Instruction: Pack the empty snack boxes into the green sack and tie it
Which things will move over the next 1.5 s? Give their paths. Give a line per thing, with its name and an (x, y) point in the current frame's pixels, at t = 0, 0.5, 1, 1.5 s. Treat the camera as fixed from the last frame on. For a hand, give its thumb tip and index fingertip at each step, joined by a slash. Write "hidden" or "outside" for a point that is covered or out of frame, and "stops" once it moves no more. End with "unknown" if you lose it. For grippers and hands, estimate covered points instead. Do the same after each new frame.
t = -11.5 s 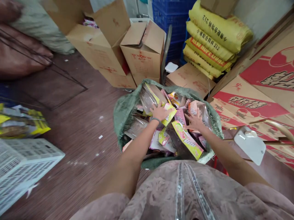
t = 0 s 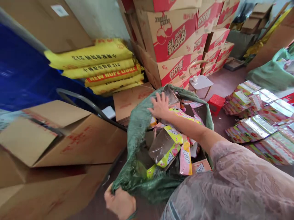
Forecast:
green woven sack: (163, 144) (170, 143) (170, 139) hidden
salmon pink snack box: (170, 98) (165, 98) (173, 130) (168, 123)
left hand: (120, 183)/(114, 173) (132, 181)/(131, 177) (136, 164)/(125, 155) unknown
right hand: (150, 110)/(153, 99) (172, 94)/(174, 98) (185, 136)/(185, 131) (167, 131)/(168, 119)

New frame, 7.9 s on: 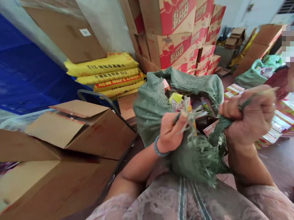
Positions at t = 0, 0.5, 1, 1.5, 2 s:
green woven sack: (181, 122) (185, 129) (184, 139) (162, 128) (146, 119)
right hand: (252, 91)/(240, 106) (180, 141)/(184, 134) (194, 155)/(192, 154) (195, 135)/(194, 134) (196, 122)/(198, 125)

